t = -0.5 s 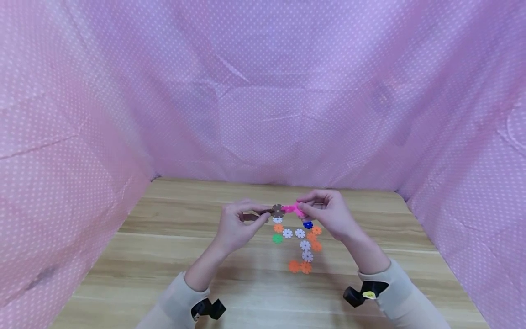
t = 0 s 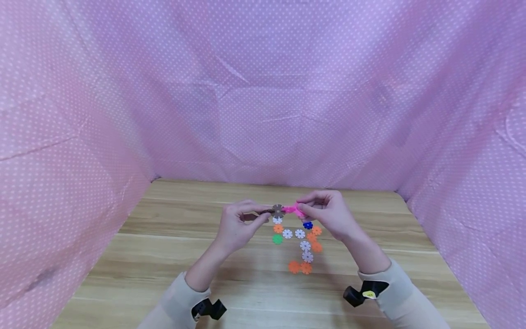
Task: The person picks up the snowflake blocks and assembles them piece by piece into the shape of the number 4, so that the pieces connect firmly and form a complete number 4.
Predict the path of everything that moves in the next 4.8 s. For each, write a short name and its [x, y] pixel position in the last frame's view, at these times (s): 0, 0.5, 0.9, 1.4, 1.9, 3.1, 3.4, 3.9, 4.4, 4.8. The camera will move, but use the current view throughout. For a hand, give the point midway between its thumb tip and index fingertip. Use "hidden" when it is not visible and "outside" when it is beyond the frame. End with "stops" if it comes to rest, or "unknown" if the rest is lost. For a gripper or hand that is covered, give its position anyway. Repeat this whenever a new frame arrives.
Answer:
brown snowflake block: [270, 211] [272, 210] [261, 202] [257, 202] [256, 202] [256, 205] [257, 204] stops
brown snowflake block: [278, 211] [281, 209] [269, 201] [265, 200] [264, 200] [264, 203] [265, 202] stops
pink snowflake block: [288, 209] [291, 207] [280, 198] [277, 198] [276, 197] [276, 200] [277, 200] stops
pink snowflake block: [298, 210] [299, 208] [291, 197] [287, 196] [286, 196] [286, 199] [287, 198] stops
blue snowflake block: [308, 225] [308, 225] [308, 225] [308, 225] [308, 225] [310, 216] [312, 205] [312, 196] [310, 192] [305, 197]
left hand: [269, 214] [270, 214] [259, 205] [255, 205] [254, 205] [254, 207] [255, 208] stops
right hand: [298, 208] [299, 203] [308, 191] [307, 209] [304, 222] [305, 219] [309, 207] [311, 197] [310, 193] [306, 197]

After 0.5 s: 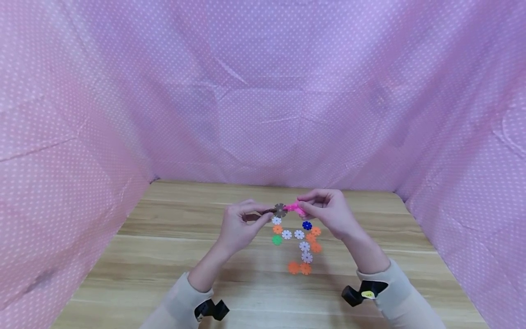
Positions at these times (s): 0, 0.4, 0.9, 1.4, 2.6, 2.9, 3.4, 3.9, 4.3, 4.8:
brown snowflake block: [272, 211] [260, 204] [257, 203] [256, 203] [256, 206] [257, 205] [258, 205] [260, 205] stops
brown snowflake block: [280, 210] [268, 202] [265, 201] [264, 201] [264, 204] [265, 203] [266, 204] [268, 204] stops
pink snowflake block: [290, 207] [280, 199] [276, 199] [275, 198] [275, 201] [276, 201] [278, 201] stops
pink snowflake block: [298, 208] [290, 198] [287, 197] [286, 196] [286, 200] [286, 199] [288, 199] stops
blue snowflake block: [307, 226] [307, 226] [307, 226] [307, 226] [310, 217] [312, 206] [312, 197] [310, 193] [305, 198] [304, 201]
left hand: [270, 215] [259, 207] [254, 206] [254, 206] [253, 208] [254, 209] [256, 209] [258, 208] stops
right hand: [298, 204] [307, 191] [306, 210] [303, 222] [305, 220] [309, 207] [310, 197] [310, 194] [306, 198] [304, 201]

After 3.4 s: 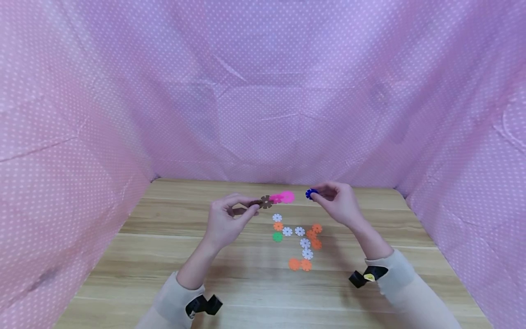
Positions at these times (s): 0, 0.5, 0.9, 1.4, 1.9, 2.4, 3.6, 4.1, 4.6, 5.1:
blue snowflake block: [311, 194] [309, 190] [304, 194] [303, 198] [302, 198] [303, 201] [302, 201] [301, 200] [301, 198] [303, 196]
right hand: [310, 195] [309, 191] [305, 195] [303, 198] [302, 200] [304, 201] [303, 202] [302, 203] [302, 200] [298, 202]

